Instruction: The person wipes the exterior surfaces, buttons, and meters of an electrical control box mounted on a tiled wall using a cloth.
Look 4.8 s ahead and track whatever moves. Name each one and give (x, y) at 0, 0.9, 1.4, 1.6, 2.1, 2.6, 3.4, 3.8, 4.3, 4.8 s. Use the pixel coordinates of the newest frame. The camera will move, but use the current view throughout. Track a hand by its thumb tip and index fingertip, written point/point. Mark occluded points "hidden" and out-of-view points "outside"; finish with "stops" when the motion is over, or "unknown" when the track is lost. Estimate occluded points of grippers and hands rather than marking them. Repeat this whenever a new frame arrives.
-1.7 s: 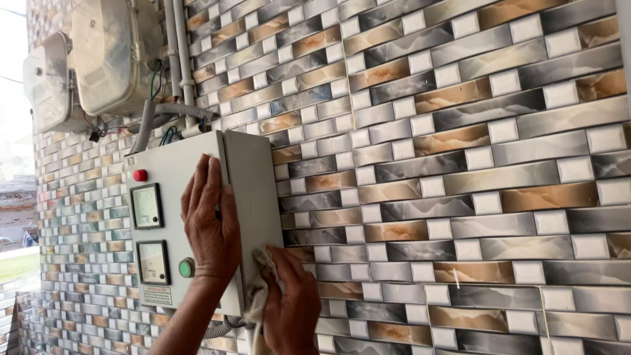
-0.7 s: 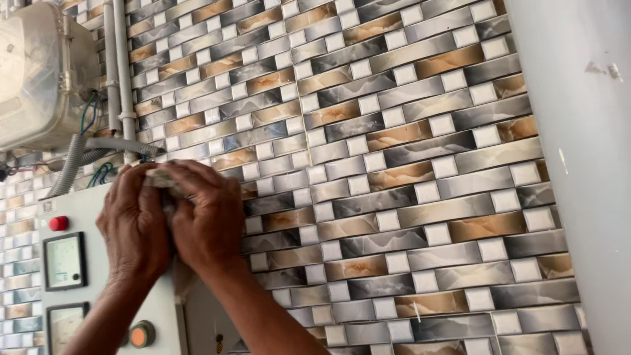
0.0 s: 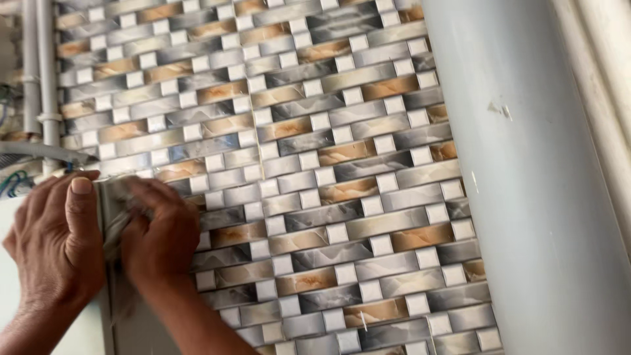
beige cleaning cloth: (117, 212) (120, 223) (113, 217) (112, 201) (110, 239) (91, 244) (77, 251) (91, 214) (89, 261) outside
left hand: (79, 185)/(85, 174) (49, 188)/(72, 165) (48, 186)/(80, 167) (45, 189)/(78, 169) (46, 190)/(77, 168) (37, 192)/(77, 171) (86, 230)/(76, 191) (55, 218)/(75, 188) (42, 220)/(80, 190) (36, 221)/(80, 193)
right hand: (143, 209)/(127, 179) (145, 212)/(118, 178) (126, 226)/(103, 191) (130, 212)/(102, 179) (105, 249)/(78, 207) (119, 265)/(88, 210) (118, 272)/(97, 229) (117, 222)/(91, 186) (123, 273)/(96, 228) outside/(108, 337)

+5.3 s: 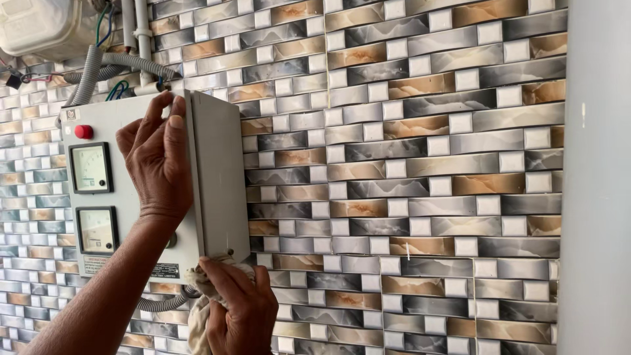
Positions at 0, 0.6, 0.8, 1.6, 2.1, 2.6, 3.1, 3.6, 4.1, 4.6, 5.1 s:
beige cleaning cloth: (204, 294) (221, 313) (201, 308) (224, 235) (229, 216) (199, 151) (213, 177) (222, 174) (215, 170) (210, 175) (188, 183)
left hand: (177, 123)/(185, 103) (205, 170)/(188, 128) (198, 180)/(195, 140) (200, 180)/(188, 142) (193, 178)/(190, 143) (186, 178)/(182, 142) (182, 96)/(172, 73) (173, 93)/(171, 73) (157, 86)/(173, 76) (148, 85)/(174, 76) (136, 88)/(170, 77)
right hand: (218, 285)/(203, 254) (226, 299)/(222, 280) (221, 288)/(224, 268) (229, 231)/(236, 200) (241, 206)/(242, 183) (219, 154)/(216, 124) (230, 160)/(226, 127) (239, 153)/(241, 127) (235, 149)/(232, 116) (227, 153)/(228, 124) (213, 171)/(207, 139)

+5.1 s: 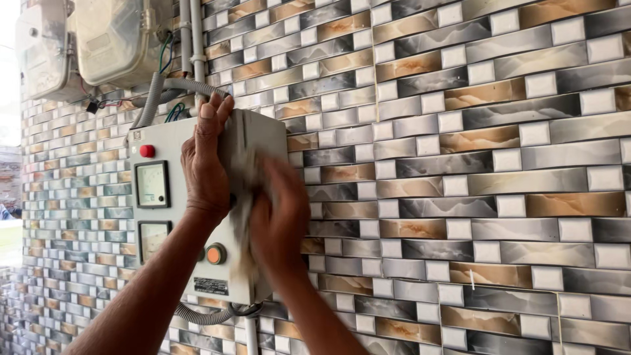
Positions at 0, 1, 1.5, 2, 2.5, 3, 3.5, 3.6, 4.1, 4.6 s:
beige cleaning cloth: (245, 202) (219, 275) (226, 273) (204, 275) (197, 276) (202, 284) (191, 305) (187, 298) (189, 300) (192, 301)
left hand: (202, 113)/(229, 100) (216, 130)/(224, 102) (226, 140)/(226, 103) (181, 252)/(194, 218) (172, 272)/(197, 239) (178, 290)/(193, 254) (167, 301)/(173, 258) (160, 289)/(173, 247) (173, 287)/(175, 254) (180, 279)/(181, 249)
right hand: (267, 190)/(262, 158) (234, 260)/(216, 245) (240, 272)/(218, 259) (223, 285)/(201, 286) (207, 279)/(190, 284) (228, 280)/(190, 285) (216, 307)/(185, 299) (204, 300)/(176, 296) (216, 298)/(178, 286) (223, 295)/(177, 287)

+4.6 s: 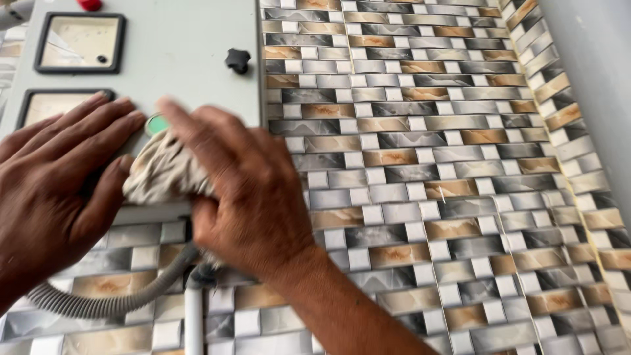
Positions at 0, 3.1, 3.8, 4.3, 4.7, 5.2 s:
beige cleaning cloth: (166, 170) (167, 207) (23, 223) outside outside (21, 129)
left hand: (127, 154)/(132, 113) (3, 197)/outside outside outside outside outside
right hand: (206, 186)/(170, 110) (204, 196)/(157, 137) (78, 233)/(20, 186) (29, 214)/outside (9, 224)/outside (39, 167)/(21, 108)

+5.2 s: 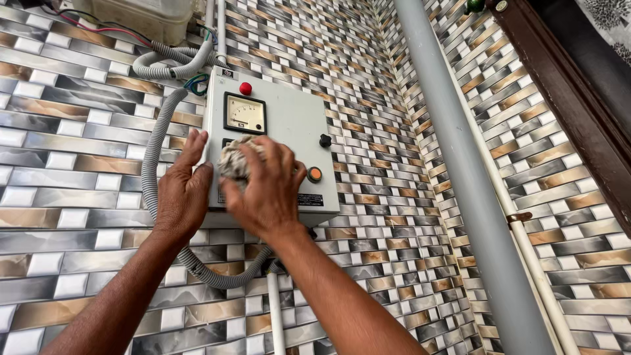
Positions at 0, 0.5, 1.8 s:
beige cleaning cloth: (235, 161) (253, 178) (238, 148)
left hand: (205, 166)/(203, 132) (208, 161)/(216, 133) (212, 159)/(221, 135)
right hand: (234, 182)/(243, 151) (258, 166)/(249, 161) (245, 156)/(241, 145)

